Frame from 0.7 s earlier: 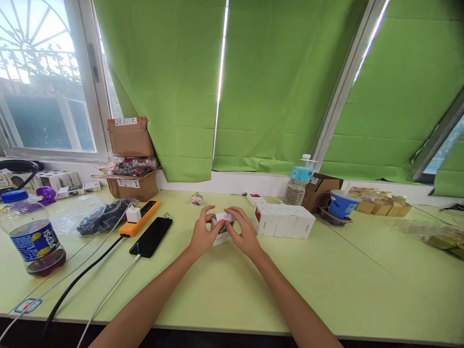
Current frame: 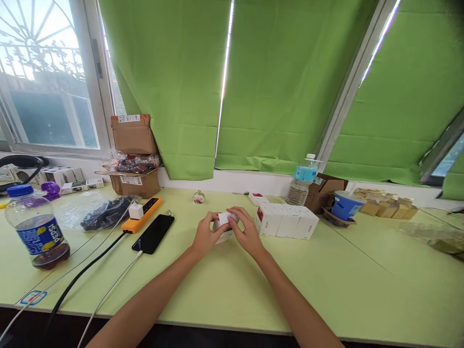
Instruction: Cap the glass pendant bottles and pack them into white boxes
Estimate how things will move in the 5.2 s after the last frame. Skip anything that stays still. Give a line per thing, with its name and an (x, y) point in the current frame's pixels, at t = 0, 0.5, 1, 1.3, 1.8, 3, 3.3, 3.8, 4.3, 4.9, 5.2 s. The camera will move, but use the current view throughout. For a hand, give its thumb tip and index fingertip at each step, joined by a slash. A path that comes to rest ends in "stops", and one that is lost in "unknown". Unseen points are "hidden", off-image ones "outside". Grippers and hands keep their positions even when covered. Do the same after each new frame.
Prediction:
white box with dark picture: (225, 226) (224, 226) (224, 226) (224, 226) (222, 229) (251, 217) stops
small silver bottle cap: (169, 213) (169, 213) (169, 213) (169, 213) (169, 213) (169, 213) (175, 213) (185, 214) (194, 214) (191, 211) (192, 212)
left hand: (228, 225)/(220, 223) (228, 225)/(219, 211) (229, 226)/(221, 215) (229, 226)/(222, 217) (226, 226)/(224, 220) (206, 221)/(209, 213) (180, 212)/(175, 202) (187, 218)/(188, 213) (195, 206)/(193, 211) (189, 200)/(195, 210) (190, 201)/(193, 212)
right hand: (232, 219)/(227, 212) (231, 219)/(227, 213) (231, 219)/(227, 214) (231, 219)/(227, 215) (229, 220)/(223, 213) (255, 213)/(255, 209) (246, 216)/(241, 211) (226, 228)/(220, 226) (227, 228)/(221, 226) (225, 230)/(220, 229) (224, 232)/(219, 231)

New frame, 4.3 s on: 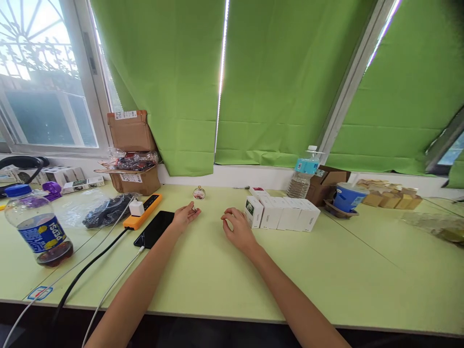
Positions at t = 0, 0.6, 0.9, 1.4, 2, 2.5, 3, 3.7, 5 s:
round glass pendant bottle: (199, 193) (199, 193) (199, 193) (199, 193) (199, 193) (198, 193) (196, 193) (227, 217) (216, 223)
left hand: (195, 202)/(194, 207) (189, 196)/(195, 205) (190, 196)/(194, 208) (205, 215)/(198, 215) (186, 199)/(182, 201) (183, 198)/(186, 205) (190, 199)/(190, 202) (226, 213)/(225, 213) (216, 212)/(217, 212)
right hand: (227, 222)/(222, 221) (225, 224)/(220, 224) (224, 226)/(219, 226) (224, 229)/(218, 228) (220, 225)/(216, 220) (203, 200)/(208, 191) (197, 194)/(199, 189) (220, 218)/(219, 214) (212, 226)/(212, 219)

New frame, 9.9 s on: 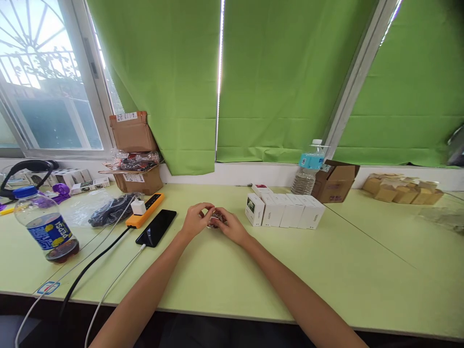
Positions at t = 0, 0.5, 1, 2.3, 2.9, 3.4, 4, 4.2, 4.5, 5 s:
small silver bottle cap: hidden hidden hidden hidden hidden hidden (198, 214) (197, 215) (196, 215) (192, 202)
left hand: (213, 210)/(215, 210) (213, 211)/(215, 210) (213, 211)/(215, 210) (213, 214)/(216, 209) (214, 214)/(215, 208) (202, 206)/(203, 205) (202, 217)/(203, 215) (202, 219)/(201, 215) (203, 220)/(199, 218) (201, 204)/(198, 201)

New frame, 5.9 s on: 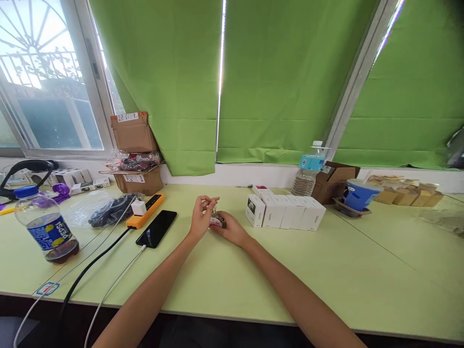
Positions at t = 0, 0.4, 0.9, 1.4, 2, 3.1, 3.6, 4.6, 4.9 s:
round glass pendant bottle: (217, 221) (217, 221) (217, 221) (217, 220) (217, 222) (218, 216) (210, 211) (218, 215) (221, 219)
small silver bottle cap: (211, 204) (215, 207) (216, 209) (216, 211) (214, 210) (221, 207) (207, 201) (207, 204) (212, 208)
white box with pink picture: (261, 189) (261, 189) (261, 189) (261, 189) (261, 189) (262, 185) (235, 200) (228, 223) (229, 224)
left hand: (215, 203)/(211, 202) (217, 206)/(214, 206) (216, 206)/(215, 206) (217, 208)/(215, 209) (220, 214)/(212, 201) (224, 219)/(222, 211) (217, 216)/(213, 212) (228, 218)/(226, 207) (231, 224)/(229, 214)
right hand: (212, 227)/(214, 222) (212, 227)/(214, 221) (212, 228)/(214, 221) (213, 227)/(212, 218) (212, 231)/(211, 216) (259, 187)/(263, 182) (231, 214)/(238, 190) (230, 228)/(232, 204) (232, 229)/(231, 214)

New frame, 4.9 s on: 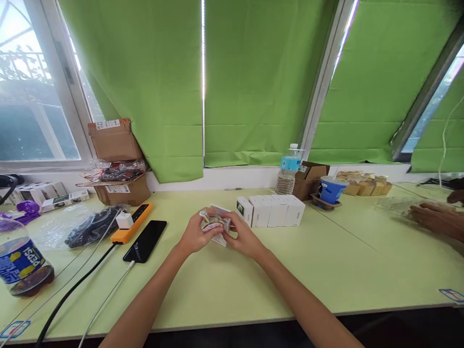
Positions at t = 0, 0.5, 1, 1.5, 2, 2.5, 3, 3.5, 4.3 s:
round glass pendant bottle: (212, 225) (201, 203) (217, 216) (212, 213) (212, 219) stops
small silver bottle cap: (203, 215) (187, 192) (215, 204) (207, 203) (220, 209) (215, 208) (214, 211) (218, 216) hidden
white box with pink picture: (220, 229) (215, 232) (215, 236) stops
left hand: (222, 229)/(219, 219) (211, 207)/(205, 199) (225, 224)/(221, 217) (220, 222)/(217, 214) (218, 224)/(219, 214) (215, 222)/(215, 214) (214, 223)/(213, 222) (217, 222)/(217, 217) (223, 224)/(218, 216)
right hand: (223, 233)/(221, 219) (222, 232)/(224, 228) (222, 232)/(217, 230) (221, 234)/(219, 227) (220, 235)/(227, 215) (214, 241)/(213, 227) (213, 241)/(213, 227) (214, 240)/(213, 228) (213, 241)/(214, 231)

